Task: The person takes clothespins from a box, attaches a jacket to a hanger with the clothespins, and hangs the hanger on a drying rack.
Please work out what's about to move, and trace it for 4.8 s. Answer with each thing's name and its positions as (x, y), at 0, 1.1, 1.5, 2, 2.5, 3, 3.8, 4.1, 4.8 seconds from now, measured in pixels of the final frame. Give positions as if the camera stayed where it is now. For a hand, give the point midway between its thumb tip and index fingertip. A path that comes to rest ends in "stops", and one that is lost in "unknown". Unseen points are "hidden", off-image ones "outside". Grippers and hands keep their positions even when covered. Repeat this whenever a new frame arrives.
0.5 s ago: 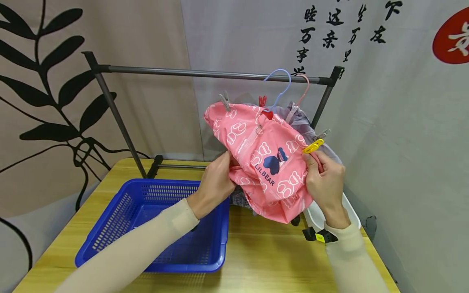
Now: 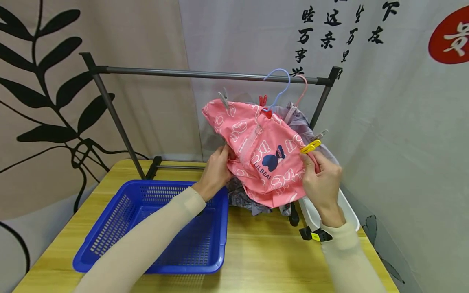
pink jacket pinned to a blue hanger: (262, 151) (252, 161) (251, 163) stops
left hand: (227, 160) (209, 169) (200, 161) (179, 148) (155, 134) (119, 117) (112, 115) (113, 116) (112, 118)

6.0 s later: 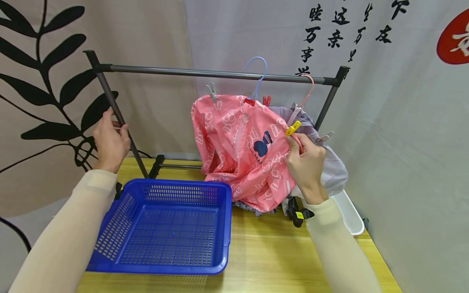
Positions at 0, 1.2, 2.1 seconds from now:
right hand: (283, 136) (272, 140) (274, 147)

